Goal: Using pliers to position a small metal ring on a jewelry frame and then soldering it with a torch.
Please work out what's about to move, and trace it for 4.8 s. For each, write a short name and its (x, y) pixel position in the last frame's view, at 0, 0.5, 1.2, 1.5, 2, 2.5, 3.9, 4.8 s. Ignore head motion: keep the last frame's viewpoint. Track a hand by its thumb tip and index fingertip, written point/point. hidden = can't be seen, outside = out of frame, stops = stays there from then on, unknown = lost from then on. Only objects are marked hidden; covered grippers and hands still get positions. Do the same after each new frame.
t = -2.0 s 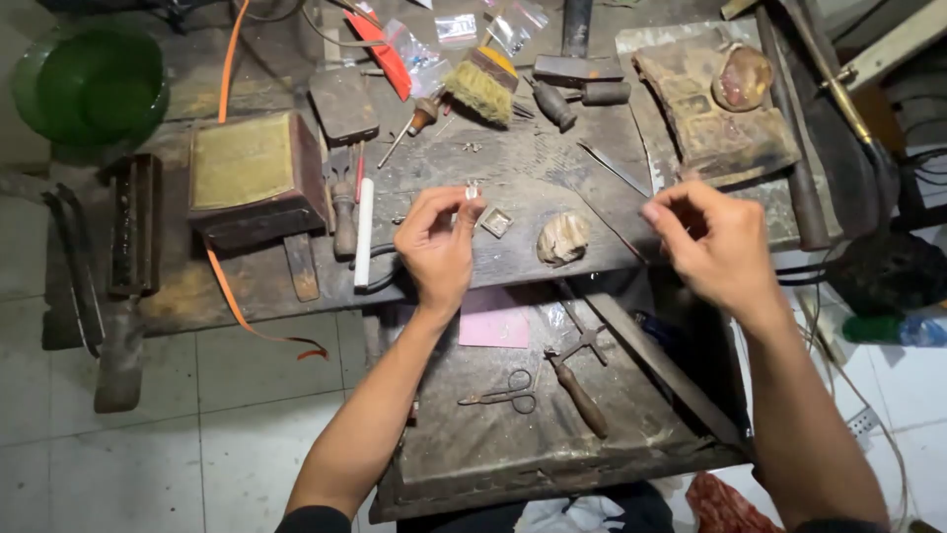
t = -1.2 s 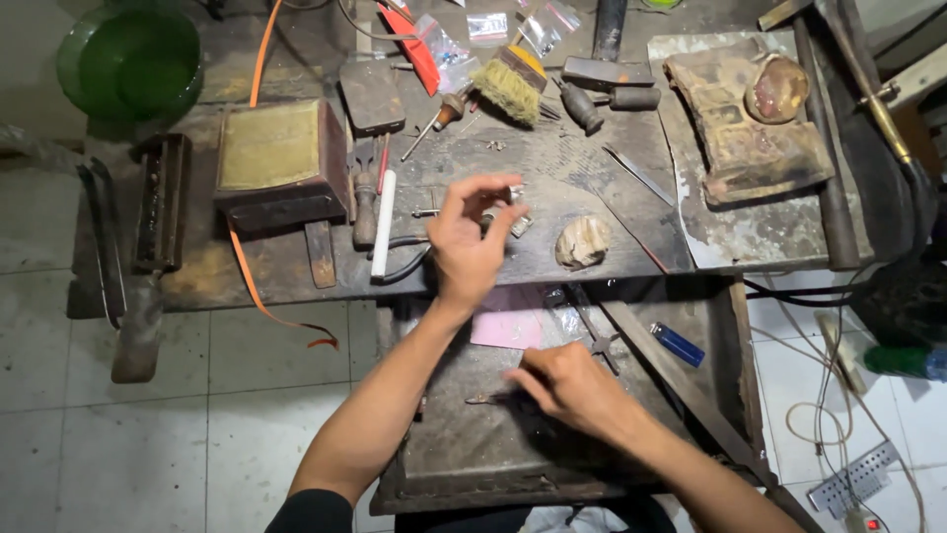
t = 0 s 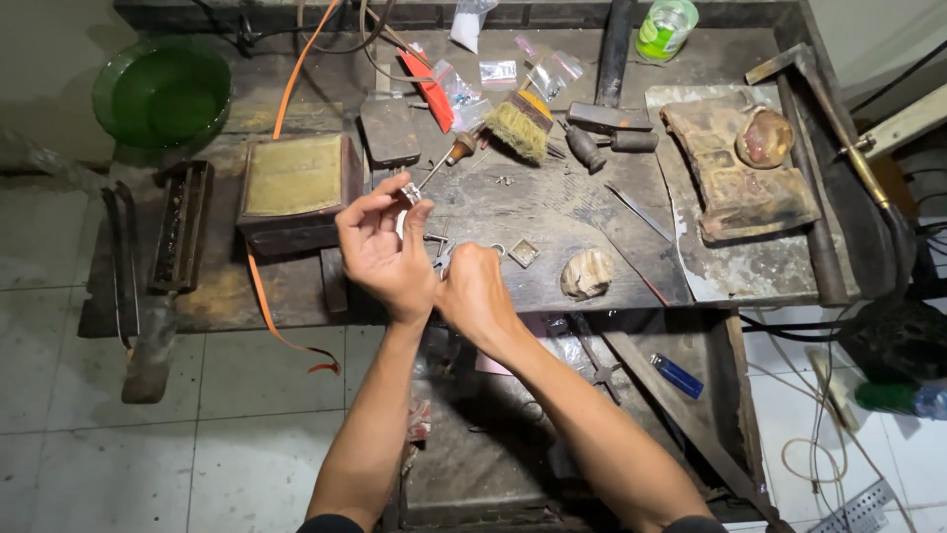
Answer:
silver ring: (411, 194) (481, 203) (608, 229) (639, 188) (624, 218) (622, 214) (638, 226) (635, 224)
black-handled pliers: (442, 262) (556, 296) (678, 297) (681, 290) (683, 245) (681, 238) (717, 179) (713, 188)
left hand: (428, 197)/(389, 202) (492, 213)/(461, 194) (606, 235)/(619, 206) (630, 185)/(640, 171) (630, 220)/(609, 182) (620, 216)/(609, 189) (630, 231)/(637, 216) (617, 254)/(600, 174)
right hand: (429, 269)/(452, 294) (545, 305)/(553, 318) (671, 288)/(668, 300) (665, 294)/(637, 277) (657, 264)/(647, 244) (665, 271)/(655, 247) (712, 210)/(696, 195) (701, 196)/(686, 183)

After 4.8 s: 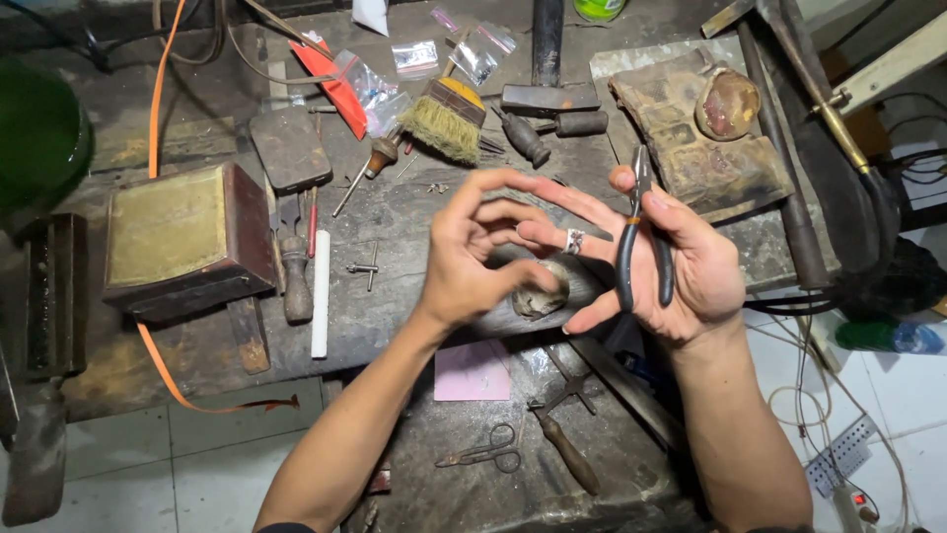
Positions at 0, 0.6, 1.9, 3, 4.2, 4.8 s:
silver ring: (574, 241) (556, 250) (561, 238) (556, 229) stops
black-handled pliers: (644, 234) (618, 252) (587, 315) (581, 307) (587, 299) (589, 296)
left hand: (556, 284)/(527, 183) (559, 253)/(565, 238) (563, 250)/(563, 215) stops
right hand: (649, 200)/(629, 189) (620, 260)/(593, 237) (598, 301)/(558, 322) (589, 294)/(548, 319) (589, 288)/(566, 321) (587, 285)/(573, 318)

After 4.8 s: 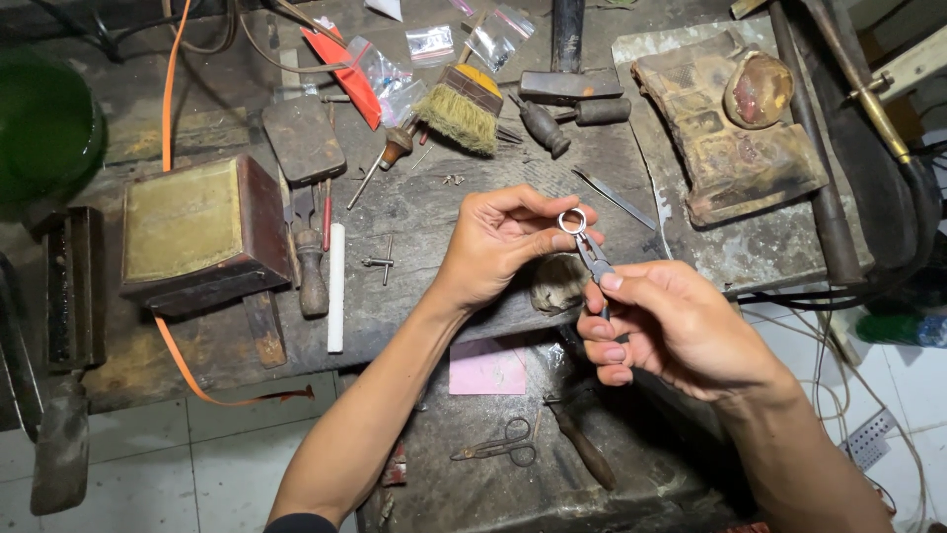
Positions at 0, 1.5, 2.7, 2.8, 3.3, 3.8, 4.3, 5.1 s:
black-handled pliers: (604, 293) (585, 294) (593, 288) (593, 288) (598, 287) (598, 287) (597, 285) (576, 293)
left hand: (577, 243)/(575, 203) (564, 210)/(571, 176) (574, 224)/(582, 190) (573, 224)/(581, 191) (573, 225)/(581, 192) (572, 224)/(581, 191) (576, 224)/(586, 188) (565, 215)/(579, 186)
right hand: (602, 281)/(586, 315) (596, 285)/(560, 295) (597, 274)/(563, 298) (597, 274)/(563, 300) (596, 273)/(573, 301) (597, 274)/(576, 302) (590, 269)/(570, 300) (588, 282)/(548, 289)

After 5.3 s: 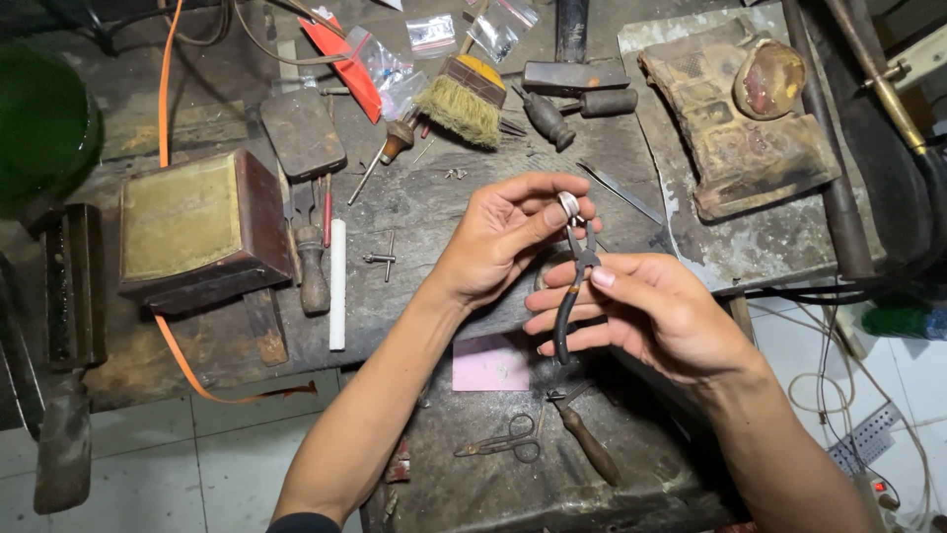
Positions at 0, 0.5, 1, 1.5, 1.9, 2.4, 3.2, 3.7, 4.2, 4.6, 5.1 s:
black-handled pliers: (580, 287) (587, 288) (598, 286) (598, 285) (598, 283) (598, 281) (594, 284) (599, 281) stops
right hand: (597, 277)/(550, 283) (603, 279)/(554, 285) (597, 275)/(569, 303) (595, 272)/(574, 302) (596, 273)/(578, 302) (595, 270)/(578, 299) (599, 271)/(564, 294) (594, 271)/(573, 300) (595, 270)/(577, 302) (605, 272)/(574, 294) (602, 270)/(581, 298)

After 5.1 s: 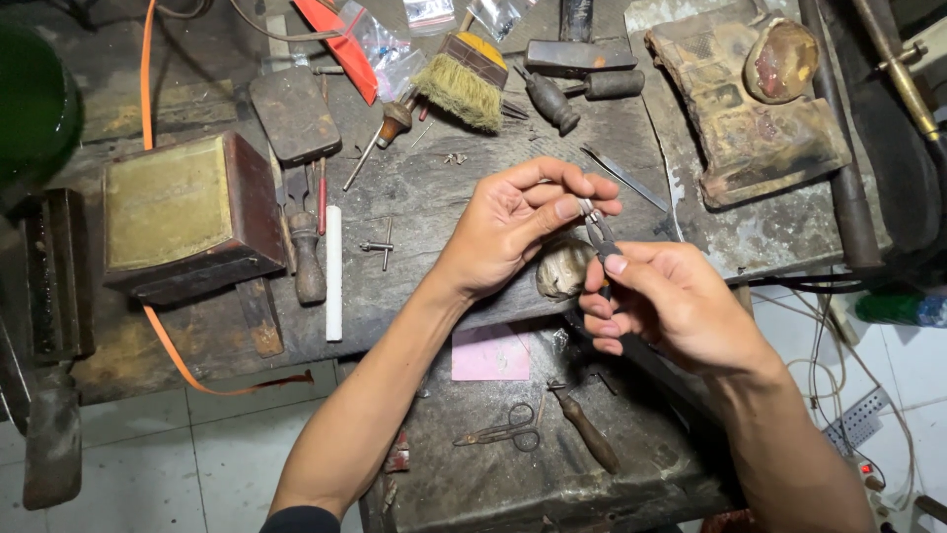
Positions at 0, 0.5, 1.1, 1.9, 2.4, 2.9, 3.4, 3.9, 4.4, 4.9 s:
black-handled pliers: (608, 271) (606, 271) (612, 261) (610, 265) (613, 262) (600, 276) (610, 271) (613, 272) (616, 276) (666, 208)
left hand: (579, 201)/(588, 186) (578, 193)/(589, 179) (585, 210)/(575, 192) (596, 221)/(576, 186) (573, 186)/(587, 164) (584, 200)/(601, 184) (590, 208)/(608, 195) (592, 211)/(607, 199) (585, 204)/(606, 198) (586, 193)/(606, 180)
right hand: (605, 262)/(583, 290) (607, 262)/(579, 286) (619, 258)/(582, 261) (617, 257)/(581, 262) (622, 257)/(586, 261) (610, 272)/(571, 277) (612, 267)/(582, 289) (605, 270)/(589, 302) (621, 277)/(584, 281) (665, 204)/(648, 180)

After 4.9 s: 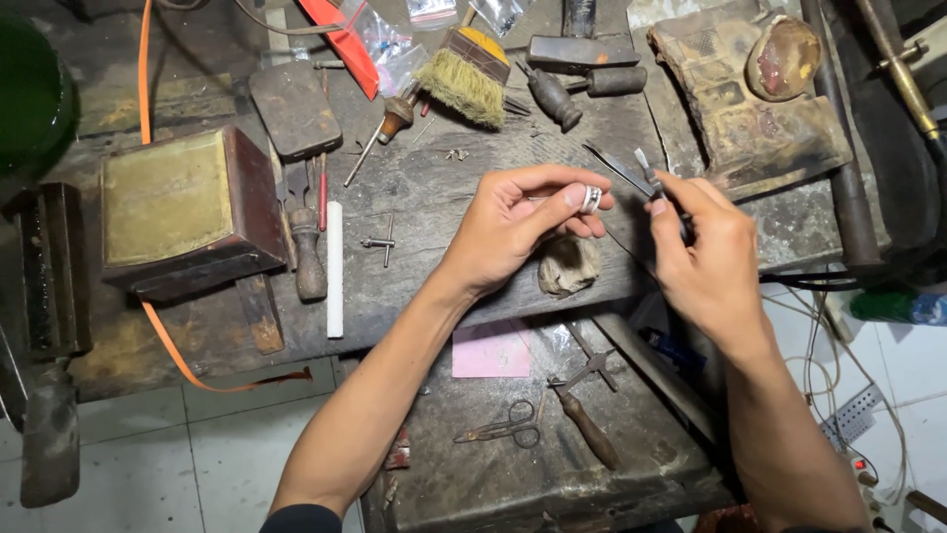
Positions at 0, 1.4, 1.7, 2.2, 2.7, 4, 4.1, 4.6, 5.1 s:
black-handled pliers: (664, 204) (653, 204) (657, 204) (652, 214) (644, 217) (642, 212) (642, 212) (662, 221) (664, 225)
left hand: (585, 189)/(605, 176) (595, 200)/(600, 168) (596, 203)/(602, 172) (599, 210)/(599, 165) (598, 218)/(595, 149) (598, 230)/(602, 161) (598, 229)/(603, 164) (597, 212)/(608, 176) (594, 212)/(612, 179)
right hand: (664, 201)/(646, 177) (651, 208)/(645, 173) (661, 206)/(644, 180) (640, 214)/(649, 170) (628, 220)/(636, 179) (627, 220)/(632, 179) (627, 219)/(633, 179) (651, 190)/(648, 184) (651, 195)/(645, 197)

